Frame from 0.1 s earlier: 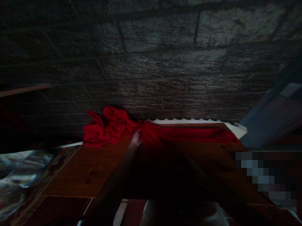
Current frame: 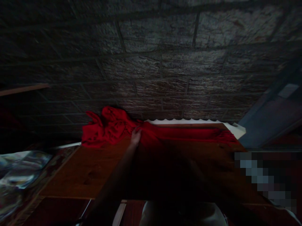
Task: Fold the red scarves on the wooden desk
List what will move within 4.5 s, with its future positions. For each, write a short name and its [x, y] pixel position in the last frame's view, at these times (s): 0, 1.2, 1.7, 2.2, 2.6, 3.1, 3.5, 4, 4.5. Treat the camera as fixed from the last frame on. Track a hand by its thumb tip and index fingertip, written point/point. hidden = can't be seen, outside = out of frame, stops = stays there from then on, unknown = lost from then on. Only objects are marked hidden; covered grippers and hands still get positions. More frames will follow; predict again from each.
red fringed scarf: [170, 154] [173, 149] [175, 151] [179, 149] [179, 148] [180, 149] [180, 148] [181, 149] [181, 146]
left hand: [142, 129]/[142, 125] [155, 138]/[149, 128] [157, 139]/[152, 129] [160, 138]/[158, 128] [160, 137]/[157, 128] [170, 133]/[171, 127] [170, 133]/[168, 126] [170, 133]/[167, 125] [188, 133]/[187, 123]
right hand: [177, 165]/[172, 162] [191, 131]/[183, 124] [189, 131]/[183, 124] [206, 130]/[198, 122] [223, 130]/[215, 123] [208, 133]/[197, 127] [214, 132]/[203, 127] [218, 128]/[209, 123] [207, 125]/[203, 118]

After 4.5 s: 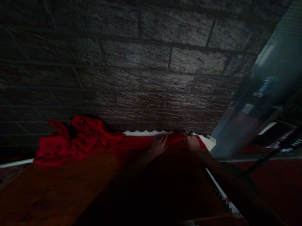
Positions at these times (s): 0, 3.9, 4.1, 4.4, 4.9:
red fringed scarf: [159, 160] [153, 159] stops
left hand: [167, 146]/[167, 135] [132, 138]/[135, 136] [134, 141]/[135, 140] [126, 140]/[128, 137] [130, 144]/[128, 136]
right hand: [185, 137]/[181, 130] [176, 144]/[175, 139] [177, 144]/[176, 140] [177, 146]/[175, 141] [175, 147]/[177, 139]

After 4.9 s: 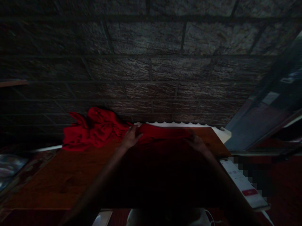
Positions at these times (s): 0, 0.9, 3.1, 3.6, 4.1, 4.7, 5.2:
left hand: [142, 134]/[139, 127] [155, 164]/[163, 151] [169, 140]/[173, 128] [175, 128]/[179, 126] [173, 125]/[177, 124] [175, 129]/[177, 129] [160, 133]/[160, 128]
right hand: [186, 138]/[189, 131] [173, 156]/[165, 152] [183, 141]/[184, 141] [177, 138]/[177, 137] [167, 145]/[169, 143] [152, 165]/[151, 161] [180, 149]/[180, 150]

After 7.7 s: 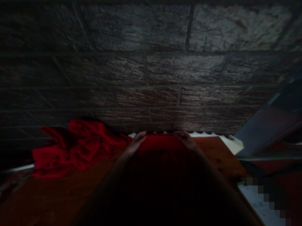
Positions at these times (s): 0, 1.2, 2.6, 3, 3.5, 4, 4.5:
left hand: [146, 136]/[147, 132] [145, 138]/[145, 139] [143, 146]/[146, 140] unknown
right hand: [176, 135]/[175, 134] [177, 138]/[177, 142] [171, 139]/[172, 144] [174, 135]/[171, 140] [178, 134]/[173, 139] [176, 137]/[174, 139] [175, 139]/[175, 141]

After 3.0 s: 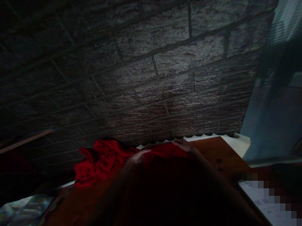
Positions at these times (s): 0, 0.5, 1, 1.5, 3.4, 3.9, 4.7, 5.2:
red fringed scarf: [168, 168] [167, 166] [165, 163] [164, 165] [168, 171] [168, 171] [170, 172] [168, 175]

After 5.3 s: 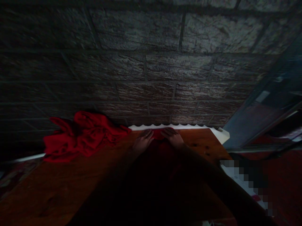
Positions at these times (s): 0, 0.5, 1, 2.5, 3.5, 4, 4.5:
red fringed scarf: [159, 156] [162, 154] [161, 153] [170, 158] [165, 158] [162, 159] [162, 158]
left hand: [154, 139]/[155, 133] [159, 134]/[162, 131] [152, 142]/[155, 135] [162, 168]/[169, 160] [161, 158]/[161, 146] [144, 156]/[149, 148] [142, 151]/[148, 147]
right hand: [168, 137]/[161, 133] [166, 132]/[165, 126] [169, 137]/[174, 128] unknown

